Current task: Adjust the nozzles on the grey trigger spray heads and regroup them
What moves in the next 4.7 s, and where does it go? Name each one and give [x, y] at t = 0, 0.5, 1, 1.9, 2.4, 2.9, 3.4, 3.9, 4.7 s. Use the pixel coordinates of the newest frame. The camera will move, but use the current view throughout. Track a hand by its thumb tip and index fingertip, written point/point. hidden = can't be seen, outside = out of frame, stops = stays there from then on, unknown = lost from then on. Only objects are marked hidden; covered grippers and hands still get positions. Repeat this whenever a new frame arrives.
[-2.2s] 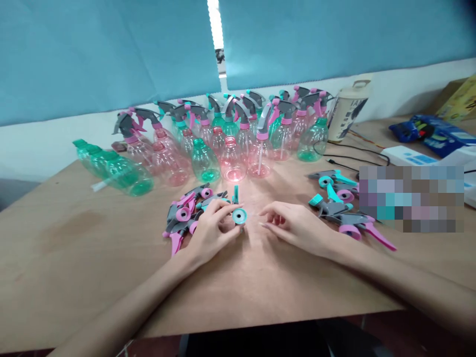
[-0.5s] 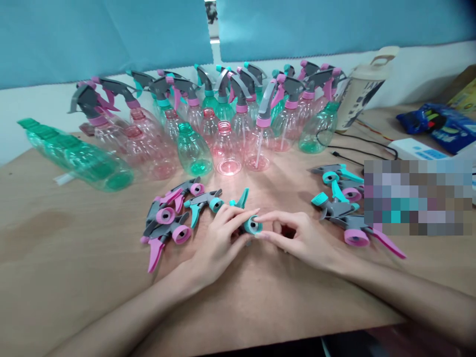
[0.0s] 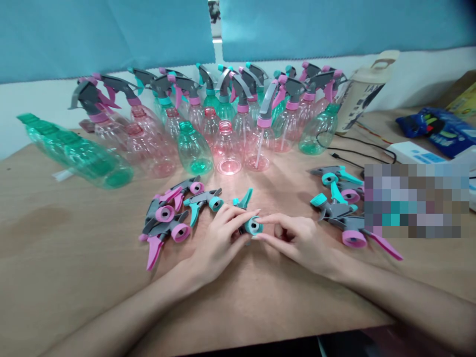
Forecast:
white ring gasket: [254, 226] [258, 229] [260, 230] [262, 228] [273, 210] [278, 211] [280, 199] [266, 228] [264, 233]
left hand: [250, 232]/[264, 216] [253, 234]/[267, 223] [256, 237]/[263, 231] [254, 235]/[264, 222] [247, 230]/[258, 216] [247, 230]/[255, 214] [247, 231]/[254, 215] [252, 237]/[262, 220] [261, 242]/[270, 224]
right hand: [262, 236]/[256, 224] [258, 242]/[257, 227] [257, 246]/[251, 228] [264, 233]/[269, 229] [273, 206]/[272, 209] [273, 208]/[275, 214] [283, 194]/[299, 221] [265, 228]/[276, 252] [274, 218]/[282, 246]

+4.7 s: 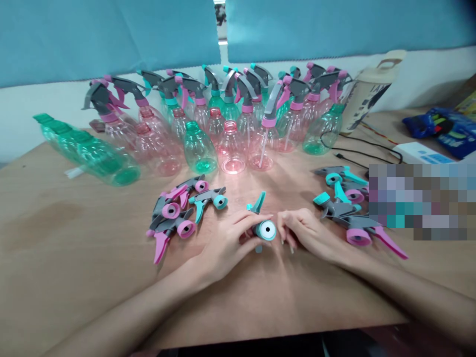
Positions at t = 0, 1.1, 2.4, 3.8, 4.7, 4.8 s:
grey spray head with teal trigger: [259, 222] [258, 224] [259, 225] [257, 222] [185, 194] [196, 199]
white ring gasket: [268, 230] [266, 232] [266, 232] [265, 229] [178, 195] [187, 200]
left hand: [264, 239]/[273, 222] [265, 239]/[272, 223] [268, 240]/[275, 226] [264, 237]/[269, 220] [191, 201]/[184, 192] [200, 204]/[188, 196]
right hand: [278, 216]/[285, 243] [277, 234]/[272, 229] [273, 237]/[268, 234] [276, 232]/[267, 229] [275, 223]/[272, 215] [274, 223]/[272, 215]

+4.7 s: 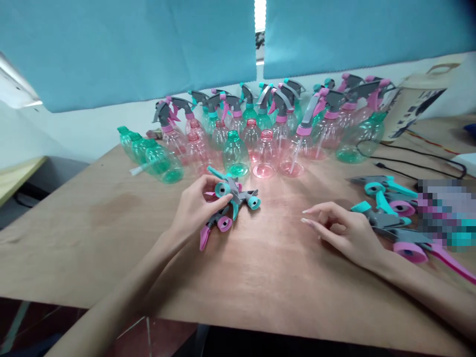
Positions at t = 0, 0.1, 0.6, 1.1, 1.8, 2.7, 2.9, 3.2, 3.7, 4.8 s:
grey spray head with teal trigger: [228, 189] [235, 195] [240, 205] stops
grey spray head with teal trigger: [380, 216] [380, 216] [380, 216] [380, 216] [375, 205] [317, 214] [312, 218] [322, 230] [307, 224] [296, 211]
white ring gasket: hidden hidden hidden hidden hidden [313, 214] [310, 226] [323, 243] hidden [302, 218]
grey spray head with teal trigger: [384, 185] [384, 185] [384, 185] [384, 185] [387, 180] [325, 184] [325, 184] [325, 184] [325, 184] [361, 187]
grey spray head with pink trigger: [410, 205] [410, 205] [410, 205] [410, 205] hidden [373, 207] [352, 200] [352, 200] [356, 202] [388, 202]
grey spray head with teal trigger: hidden hidden hidden [460, 220] [460, 220] [460, 220] [460, 220] [468, 215] hidden [429, 221]
left hand: [233, 196]/[226, 188] [240, 199]/[229, 191] [246, 212]/[236, 201] [311, 227]/[313, 222] [380, 195]/[347, 189] [316, 217]/[325, 206] [306, 220]/[316, 212] [323, 242]/[333, 234] [321, 249]/[320, 221] [310, 228]/[311, 212]
right hand: [311, 223]/[307, 216] [310, 223]/[307, 216] [306, 227]/[303, 217] [351, 223]/[348, 222] [382, 188]/[363, 176] [363, 239]/[354, 197] [366, 228]/[360, 188] [395, 232]/[391, 200] [359, 229]/[355, 192] [371, 186]/[364, 190]

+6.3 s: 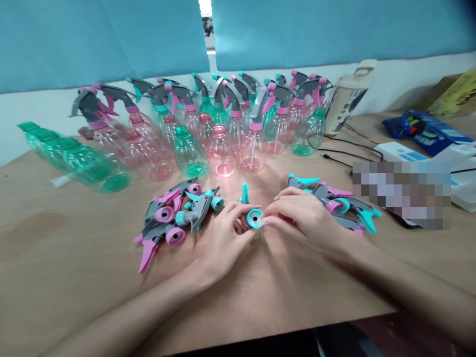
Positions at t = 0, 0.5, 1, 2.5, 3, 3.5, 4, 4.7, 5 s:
white ring gasket: [255, 218] [254, 218] [255, 218] hidden hidden hidden [263, 214] [270, 205] [267, 221]
left hand: [261, 227]/[261, 213] [255, 228]/[260, 212] [258, 227]/[261, 213] [265, 225]/[269, 219] [265, 231]/[270, 226] [261, 228]/[268, 216] [260, 226]/[264, 209] [262, 226]/[265, 213] [260, 228]/[266, 213]
right hand: [262, 220]/[265, 224] [253, 231]/[257, 221] [251, 237]/[250, 220] [249, 237]/[256, 237] [252, 235]/[252, 235] [256, 227]/[260, 231] [262, 218]/[270, 216] [268, 205]/[275, 212] [260, 220]/[276, 230]

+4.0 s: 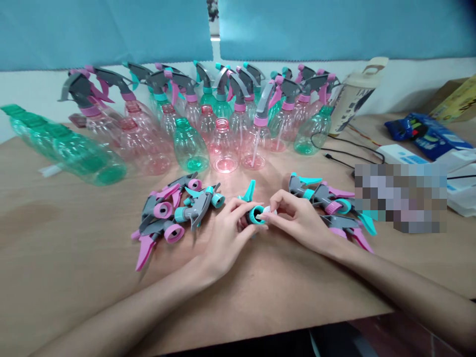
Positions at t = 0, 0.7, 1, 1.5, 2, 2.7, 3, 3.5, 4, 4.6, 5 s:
grey spray head with teal trigger: [251, 210] [252, 211] [254, 214] [258, 217] [260, 219] [257, 217] [257, 218] [257, 219] [256, 215] [258, 216] [260, 218]
white ring gasket: [266, 213] [273, 205] [269, 221] [267, 223] [268, 225] [265, 222] [265, 222] [265, 224] [263, 220] [264, 222] [265, 223]
left hand: [262, 225]/[266, 208] [264, 225]/[267, 211] [262, 227]/[268, 212] [265, 231]/[271, 217] [268, 236]/[275, 220] [262, 232]/[271, 216] [263, 231]/[272, 216] [262, 231]/[274, 217] [262, 228]/[274, 210] [266, 231]/[274, 217] [262, 230]/[274, 213]
right hand: [264, 217]/[272, 215] [272, 204]/[278, 211] [263, 219]/[278, 229] [265, 223]/[262, 221] [272, 210]/[274, 202] [277, 225]/[265, 203] [277, 228]/[264, 202] [276, 226]/[258, 199] [271, 220]/[264, 193] [269, 223]/[264, 217] [265, 220]/[276, 211]

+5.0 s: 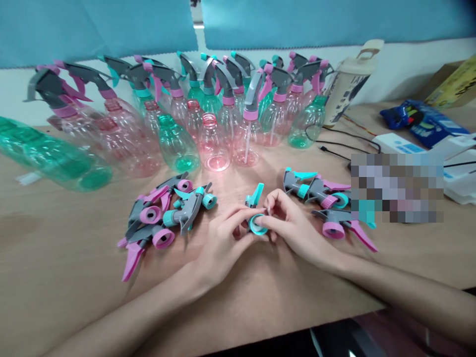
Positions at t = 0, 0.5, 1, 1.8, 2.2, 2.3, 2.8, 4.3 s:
grey spray head with teal trigger: [254, 217] [253, 217] [253, 217] [172, 197] [169, 202] [171, 198] stops
white ring gasket: [259, 223] [258, 224] [259, 224] [162, 209] [167, 207] [169, 207] [176, 205] [176, 205]
grey spray head with teal trigger: [296, 182] [296, 182] [296, 182] [296, 182] [296, 182] [296, 182] [301, 182] [230, 215]
grey spray head with pink trigger: [147, 210] [147, 210] [147, 210] [130, 210] [121, 210] [126, 211] stops
left hand: [256, 231]/[267, 213] [254, 232]/[266, 214] [261, 234]/[267, 213] [168, 217]/[174, 193] [177, 236]/[179, 214] [193, 236]/[197, 219] [288, 199]/[301, 193] [238, 229]/[242, 212]
right hand: [258, 221]/[269, 211] [256, 230]/[261, 207] [259, 219]/[261, 208] [253, 226]/[256, 211] [275, 232]/[278, 221] [295, 236]/[296, 228] [329, 241]/[329, 195] [251, 229]/[247, 227]

